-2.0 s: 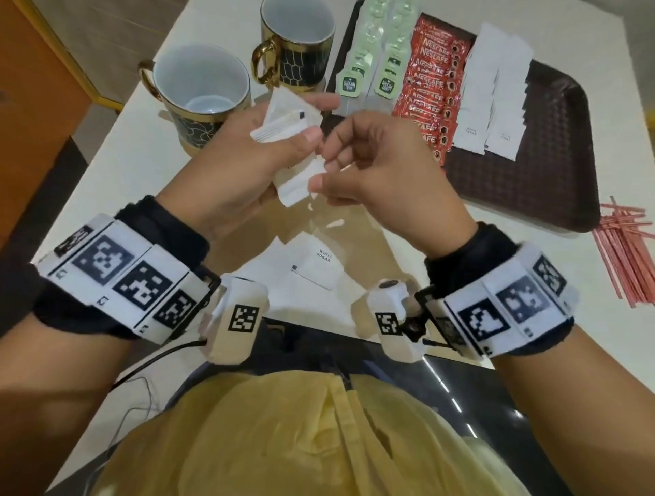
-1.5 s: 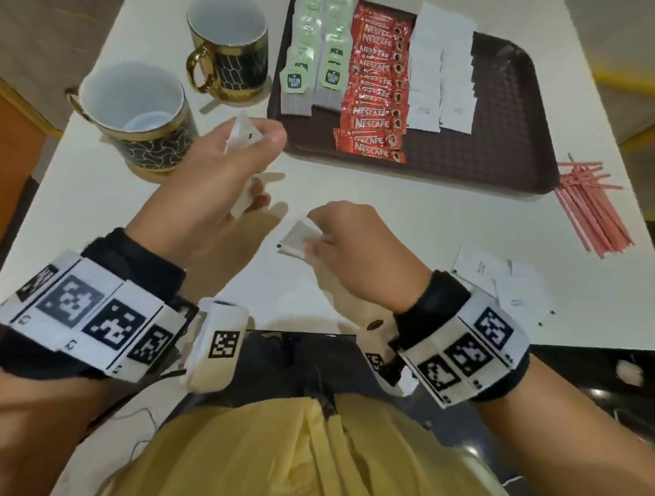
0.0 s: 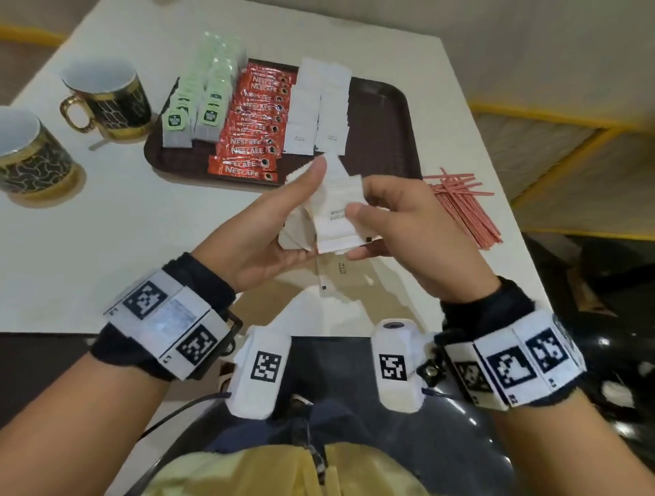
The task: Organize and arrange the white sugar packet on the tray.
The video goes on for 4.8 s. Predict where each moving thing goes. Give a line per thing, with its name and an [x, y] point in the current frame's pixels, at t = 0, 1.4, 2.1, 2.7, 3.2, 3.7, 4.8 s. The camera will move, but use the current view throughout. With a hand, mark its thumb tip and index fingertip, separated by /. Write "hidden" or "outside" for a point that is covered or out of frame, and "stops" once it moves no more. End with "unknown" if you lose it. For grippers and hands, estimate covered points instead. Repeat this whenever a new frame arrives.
stack of white sugar packets: [307, 205] [194, 157] [219, 127] [246, 126] [197, 98] [177, 104] [191, 119]
white sugar packet: [344, 272] [236, 156] hidden hidden hidden hidden hidden
white sugar packet: hidden hidden [283, 134] [285, 173] [306, 142] [305, 145] [314, 136]
left hand: [325, 168]/[348, 187] [201, 115]/[237, 129] [247, 137]/[253, 101] [270, 151]/[276, 122] [230, 98]/[223, 83] [208, 108]/[204, 93] [219, 119]/[217, 109]
right hand: [347, 208]/[330, 203] [236, 164]/[226, 147] [296, 113]/[297, 121] [294, 156]/[300, 156] [319, 137]/[328, 141] [311, 134]/[320, 133] [316, 125]/[322, 128]

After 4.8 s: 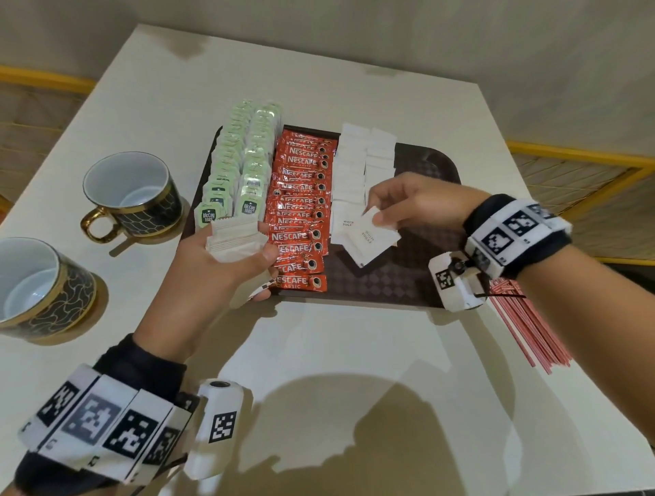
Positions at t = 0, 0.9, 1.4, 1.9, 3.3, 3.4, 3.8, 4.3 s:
stack of white sugar packets: [237, 243] [259, 261] [298, 255] [311, 240] [224, 242] [225, 242] [221, 234] [207, 240]
white sugar packet: [369, 236] [378, 231] [380, 226] hidden hidden hidden hidden hidden
white sugar packet: hidden hidden hidden [351, 257] [367, 229] [381, 227] [381, 231] [343, 233]
left hand: [272, 246]/[266, 223] [293, 254]/[291, 235] [307, 257]/[322, 229] [332, 255]/[348, 224] [246, 237]/[240, 217] [245, 234]/[240, 215] [242, 229]/[241, 213] [229, 232]/[226, 215]
right hand: [373, 226]/[378, 227] [378, 243]/[380, 230] [375, 230]/[376, 218] [363, 255]/[368, 234] [361, 227]/[380, 224] [380, 222]/[401, 220] [382, 240]/[397, 225] [340, 241]/[325, 209]

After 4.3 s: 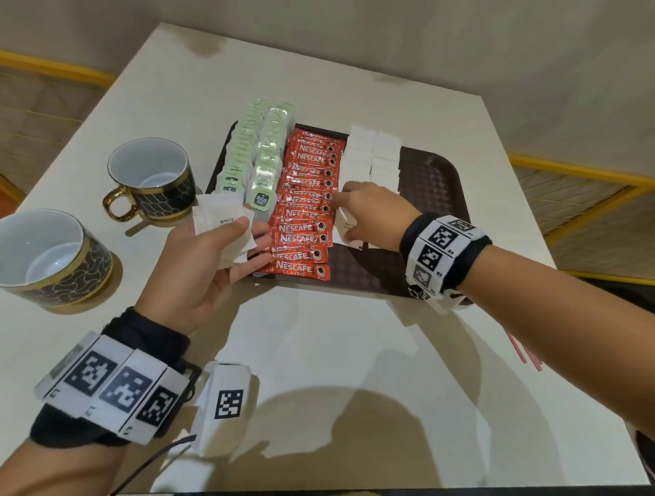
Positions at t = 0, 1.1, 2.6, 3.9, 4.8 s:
stack of white sugar packets: [222, 223] [315, 243] [265, 247] [288, 242] hidden
white sugar packet: hidden [361, 232] [394, 238] [395, 248] hidden
left hand: [244, 216]/[240, 201] [336, 254]/[345, 219] [279, 221]/[287, 216] [300, 251]/[304, 230] [300, 227]/[313, 215]
right hand: [345, 235]/[332, 203] [371, 219]/[377, 208] [391, 224]/[394, 222] [371, 239]/[373, 233] [390, 239]/[397, 229]

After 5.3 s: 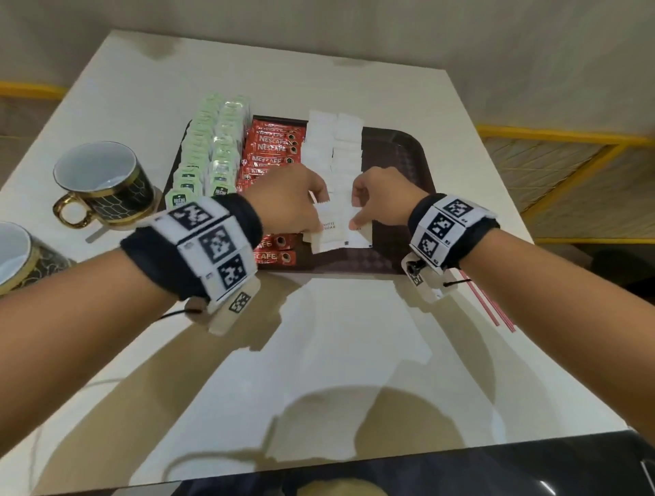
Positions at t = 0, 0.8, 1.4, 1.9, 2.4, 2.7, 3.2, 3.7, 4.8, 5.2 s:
white sugar packet: [327, 227] [321, 248] [315, 246] stops
left hand: [319, 226]/[327, 210] [318, 259]/[324, 220] [331, 244]/[323, 173] [294, 132]/[295, 136] [296, 142]/[300, 140] [297, 109]/[306, 104] [308, 114]/[319, 112] [307, 209]/[308, 201] [309, 240]/[300, 217] [315, 252]/[296, 225]
right hand: [348, 227]/[359, 209] [353, 239]/[357, 216] [342, 208]/[355, 193] [381, 149]/[376, 157] [364, 145]/[359, 145] [374, 119]/[368, 127] [365, 121]/[357, 126] [355, 176]/[357, 171] [335, 209]/[341, 213] [333, 206]/[338, 206]

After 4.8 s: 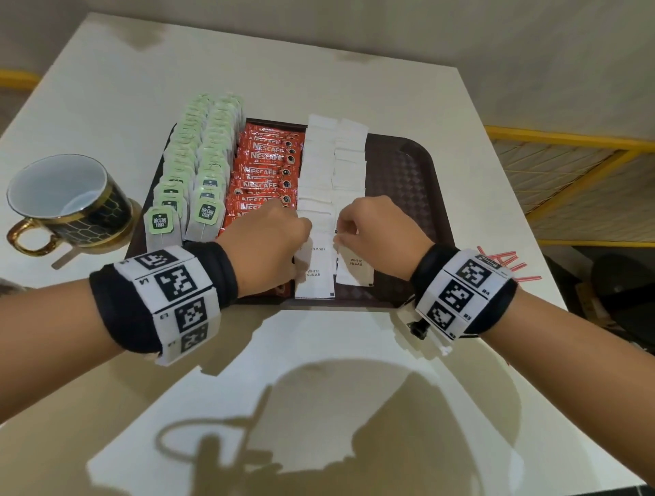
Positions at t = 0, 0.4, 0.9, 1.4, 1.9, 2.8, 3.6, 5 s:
left hand: [305, 267]/[296, 240] [312, 281]/[292, 247] [310, 280]/[292, 244] [310, 226]/[301, 205] [307, 203]/[307, 210] [331, 176]/[324, 176] [332, 170]/[333, 170] [335, 147]/[343, 148]
right hand: [335, 232]/[341, 236] [333, 227]/[339, 227] [330, 231]/[333, 231] [366, 189]/[356, 192] [374, 212]/[368, 212] [361, 196]/[366, 194] [360, 191]/[369, 193] [371, 172]/[367, 169]

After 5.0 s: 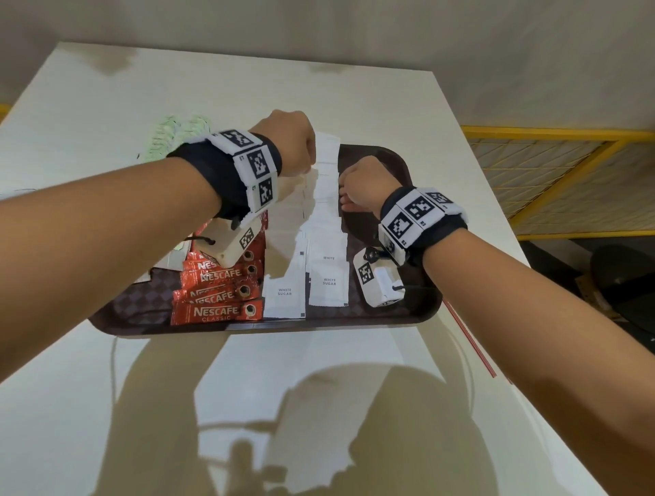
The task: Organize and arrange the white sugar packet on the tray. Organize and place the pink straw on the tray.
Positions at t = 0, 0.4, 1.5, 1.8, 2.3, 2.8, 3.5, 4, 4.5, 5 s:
bunch of pink straws: [473, 343] [473, 343] [473, 343] [473, 343] [473, 343] [473, 343] [473, 343] [502, 333] [482, 310] [508, 340]
left hand: [304, 162]/[312, 162] [276, 169]/[288, 176] [341, 300]/[336, 250] [346, 303]/[335, 253] [351, 302]/[339, 250] [316, 282]/[312, 248] [182, 334]/[206, 312] [224, 356]/[251, 345] [271, 377]/[278, 349] [242, 407]/[260, 383]
right hand: [344, 184]/[341, 180] [340, 244]/[347, 235] [335, 220]/[341, 216] [333, 218]/[341, 204] [326, 198]/[321, 199] [352, 185]/[342, 182] [396, 315]/[373, 316] [466, 332]/[479, 265] [461, 314]/[486, 296] [488, 305]/[490, 307]

